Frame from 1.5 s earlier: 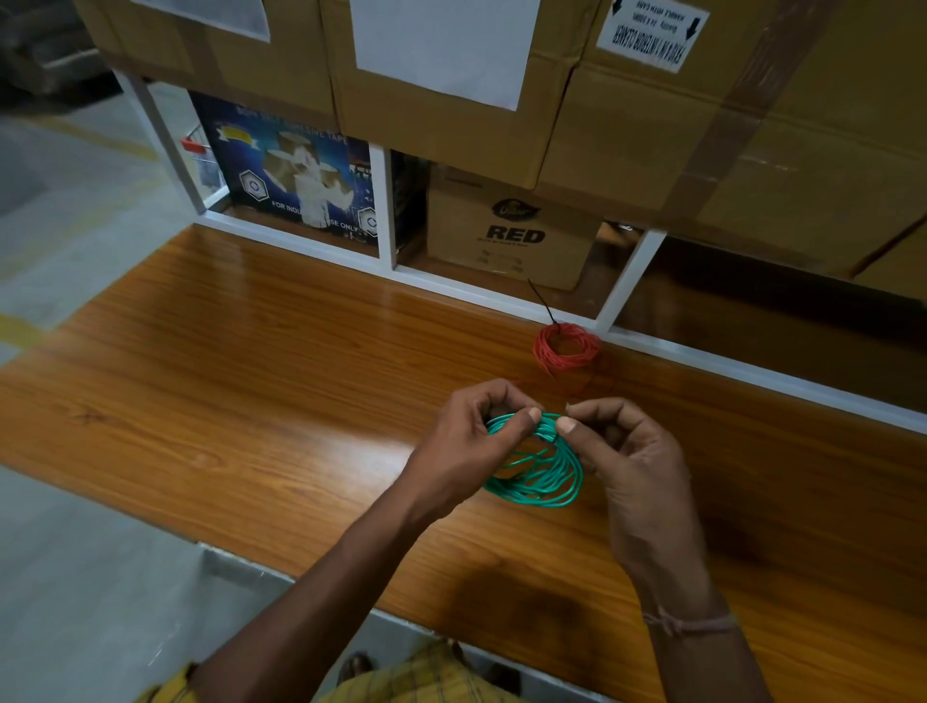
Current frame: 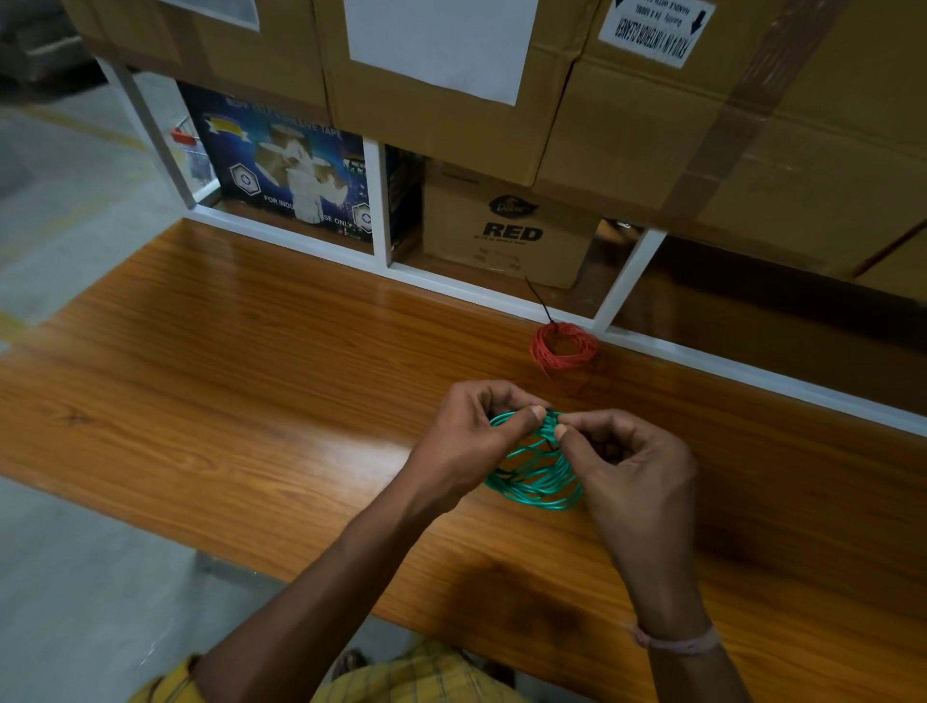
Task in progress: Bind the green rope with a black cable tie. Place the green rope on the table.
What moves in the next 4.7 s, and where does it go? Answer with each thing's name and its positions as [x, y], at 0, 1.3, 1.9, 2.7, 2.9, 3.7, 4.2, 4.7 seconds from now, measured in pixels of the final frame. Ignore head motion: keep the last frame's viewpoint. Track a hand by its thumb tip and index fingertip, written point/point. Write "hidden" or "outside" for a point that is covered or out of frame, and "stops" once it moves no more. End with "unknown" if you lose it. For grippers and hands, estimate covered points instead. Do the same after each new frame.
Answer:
coiled green rope: [535, 461] [531, 474] [527, 464] [535, 458] [524, 447] [591, 413] [646, 382] [654, 377]
black cable tie: [553, 419] [558, 424] [558, 430] [569, 416] [590, 405] [642, 376] [662, 365] [664, 359]
left hand: [534, 409]/[542, 412] [540, 426]/[553, 427] [533, 415]/[543, 416] [549, 419]/[547, 417] [530, 408]/[529, 407] [575, 387]/[574, 385] [592, 370]/[595, 338] [561, 414]/[575, 357]
right hand: [566, 431]/[563, 424] [565, 432]/[568, 408] [572, 429]/[564, 435] [586, 406]/[581, 405] [565, 398]/[573, 388] [618, 400]/[619, 404] [677, 371]/[679, 384] [629, 405]/[636, 379]

